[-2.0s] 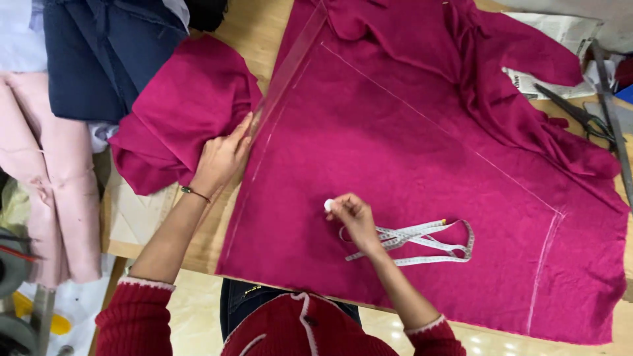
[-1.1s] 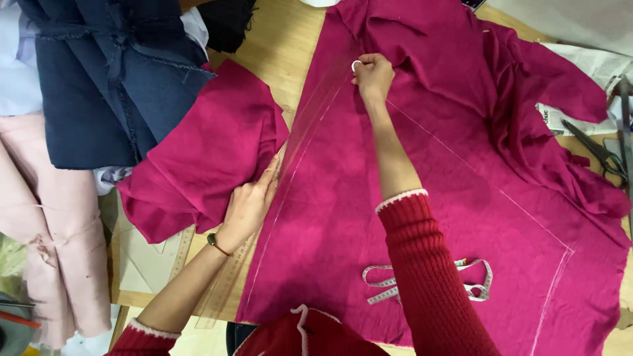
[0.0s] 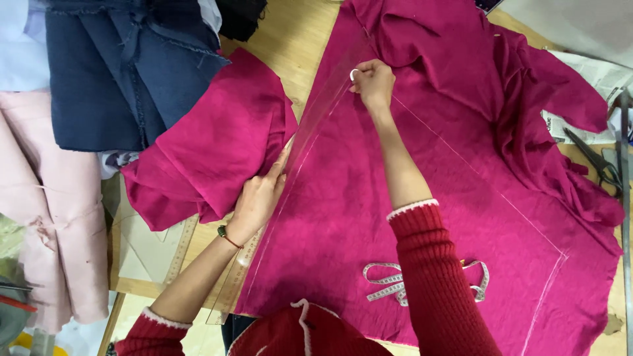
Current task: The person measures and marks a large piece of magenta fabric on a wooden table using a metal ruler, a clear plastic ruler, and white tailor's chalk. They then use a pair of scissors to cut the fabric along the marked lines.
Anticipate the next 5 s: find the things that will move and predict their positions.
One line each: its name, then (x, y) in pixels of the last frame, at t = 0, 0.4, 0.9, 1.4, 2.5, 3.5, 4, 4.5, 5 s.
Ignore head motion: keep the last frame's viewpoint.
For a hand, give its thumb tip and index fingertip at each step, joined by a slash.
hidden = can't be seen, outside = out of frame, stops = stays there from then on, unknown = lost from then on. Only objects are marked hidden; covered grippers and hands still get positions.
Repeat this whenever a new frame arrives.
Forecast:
clear plastic ruler: (284, 173) (287, 172) (287, 171) (287, 173) (288, 172) (412, 219) (477, 258) (446, 256) (385, 191)
white tailor's chalk: (354, 74) (330, 113) (340, 100) (302, 167) (298, 285) (462, 324) (512, 330) (495, 307) (466, 248)
left hand: (282, 180)/(287, 155) (283, 182)/(287, 156) (284, 184)/(288, 156) (285, 185)/(288, 157) (286, 184)/(284, 158) (433, 261)/(427, 261) (468, 264)/(466, 263) (432, 257)/(430, 255) (400, 228)/(400, 223)
right hand: (355, 75)/(356, 70) (334, 113)/(330, 109) (341, 99)/(342, 95) (305, 165)/(303, 161) (300, 285)/(296, 270) (462, 325)/(463, 324) (512, 330)/(513, 329) (495, 308)/(496, 307) (469, 249)/(470, 246)

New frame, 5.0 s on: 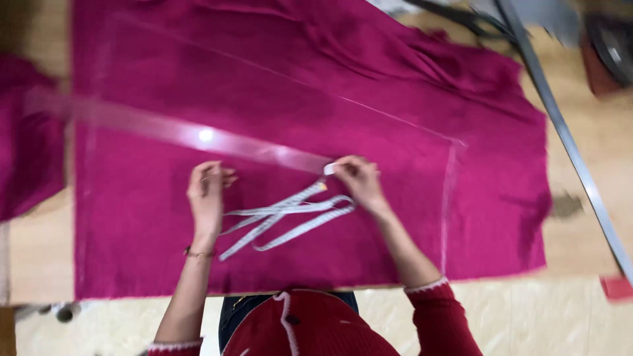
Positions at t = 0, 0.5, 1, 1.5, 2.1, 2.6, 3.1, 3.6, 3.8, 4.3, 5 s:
clear plastic ruler: (193, 134) (137, 90) (127, 90) (94, 105) (77, 121) (85, 121) (82, 120) (79, 118) (78, 121) (86, 120) (213, 70)
white tailor's chalk: (329, 169) (243, 170) (216, 179) (191, 230) (141, 25) (131, 13) (130, 16) (119, 95) (128, 45) (111, 141) (304, 101)
left hand: (216, 168)/(218, 163) (115, 85)/(127, 79) (91, 72)/(95, 61) (29, 72)/(37, 62) (77, 125)/(63, 99) (83, 130)/(71, 104) (78, 128)/(69, 104) (78, 131)/(75, 105) (76, 132)/(72, 105) (84, 135)/(80, 109) (165, 62)/(164, 61)
right hand: (332, 170)/(333, 166) (249, 165)/(249, 160) (217, 175)/(221, 173) (196, 222)/(199, 221) (140, 23)/(141, 18) (130, 5)/(127, 4) (129, 8)/(126, 7) (113, 87)/(118, 84) (125, 44)/(127, 39) (118, 135)/(107, 127) (306, 97)/(307, 100)

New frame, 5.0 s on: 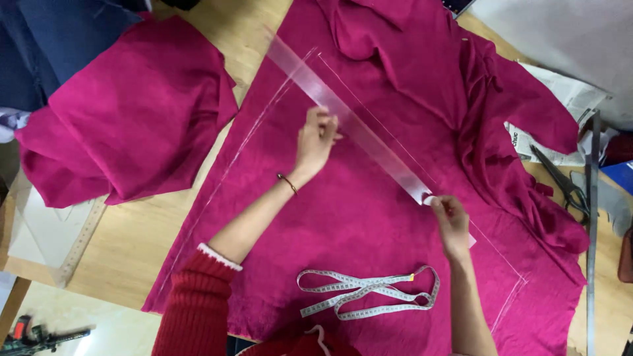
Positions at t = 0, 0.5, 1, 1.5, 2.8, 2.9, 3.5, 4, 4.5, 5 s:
clear plastic ruler: (366, 138) (401, 131) (388, 125) (381, 119) (421, 167) (436, 182) outside outside outside outside
white tailor's chalk: (428, 200) (441, 191) (418, 136) (334, 59) (445, 212) (447, 216) outside outside hidden hidden
left hand: (334, 117)/(328, 112) (330, 91)/(312, 66) (338, 93)/(306, 69) (335, 94)/(306, 63) (358, 307)/(358, 285) (361, 320)/(363, 298) outside outside outside outside/(492, 355)
right hand: (434, 199)/(431, 199) (441, 195)/(441, 195) (418, 142)/(420, 143) (330, 59)/(334, 62) (426, 194)/(428, 193) (424, 193)/(427, 194) outside/(542, 355) outside (562, 196)/(578, 182) (567, 192)/(575, 177)

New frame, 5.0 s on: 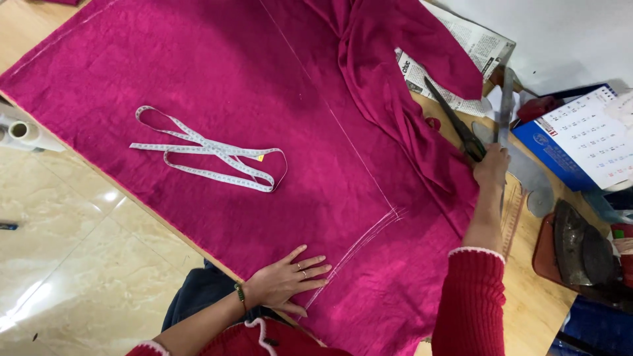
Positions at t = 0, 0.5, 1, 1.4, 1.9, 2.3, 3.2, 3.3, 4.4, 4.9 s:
large black scissors: (465, 134) (475, 130) (523, 106) (489, 99) (403, 332) outside outside outside outside (290, 345)
left hand: (308, 317)/(329, 280) (308, 319)/(329, 282) (310, 317)/(331, 280) (306, 318)/(328, 280) (284, 315)/(301, 293) (275, 314)/(289, 313) (284, 316)/(293, 305) (284, 315)/(293, 305) (289, 308)/(295, 305) (288, 308)/(294, 307)
right hand: (479, 161)/(488, 145) (487, 155)/(500, 150) (494, 128)/(533, 131) (463, 130)/(488, 122) (343, 345)/(367, 321) outside outside outside outside/(282, 350) (276, 352)/(287, 338)

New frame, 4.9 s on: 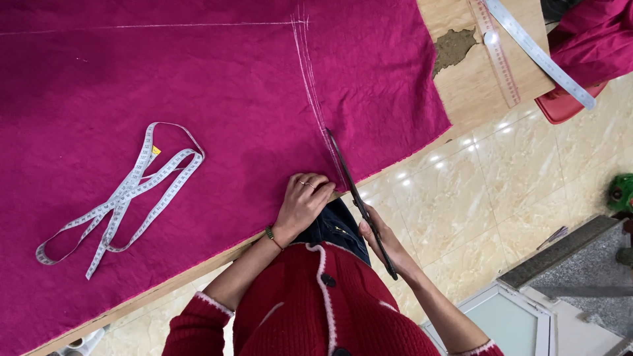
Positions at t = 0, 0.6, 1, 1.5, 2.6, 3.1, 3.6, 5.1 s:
large black scissors: (361, 206) (357, 200) (350, 182) (343, 168) (328, 141) (319, 119) (316, 112) (313, 101)
large chalk-marked magenta fabric: (143, 94) (143, 94) (143, 94) (142, 93) (141, 91) (136, 88) (132, 88) (123, 84)
left hand: (332, 191)/(334, 185) (330, 189)/(333, 185) (328, 191)/(333, 186) (324, 189)/(327, 186) (296, 190)/(295, 186) (290, 191)/(289, 186) stops
right hand: (359, 220)/(357, 202) (360, 212)/(348, 207) (349, 193)/(340, 194) (341, 178)/(338, 191) (329, 149)/(321, 165) (316, 125)/(314, 148) (315, 116)/(308, 136) (309, 102)/(302, 125)

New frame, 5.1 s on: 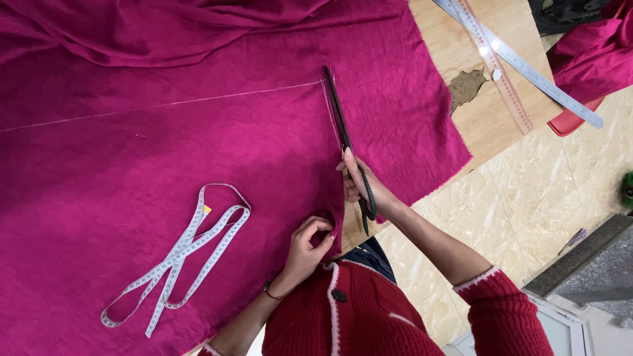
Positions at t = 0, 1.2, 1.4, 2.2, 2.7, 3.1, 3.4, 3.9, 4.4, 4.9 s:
large black scissors: (347, 148) (403, 96) (423, 93) (492, 75) (453, 114) (452, 118) (456, 112) (433, 81) (397, 53) (381, 52)
large chalk-marked magenta fabric: (173, 148) (166, 165) (166, 165) (184, 149) (181, 155) (175, 163) (175, 164) (169, 163) stops
left hand: (331, 235)/(331, 231) (357, 142)/(352, 139) (370, 140)/(355, 131) outside (380, 166)/(378, 144) (386, 141)/(375, 141) outside (366, 122)/(332, 103) stops
right hand: (345, 150)/(337, 169) (413, 91)/(405, 115) (432, 101)/(416, 101) (494, 106)/(484, 95) (462, 135)/(453, 122) (462, 140)/(452, 128) (468, 133)/(452, 126) (450, 83)/(451, 99) (404, 50)/(396, 66) (393, 54)/(377, 58)

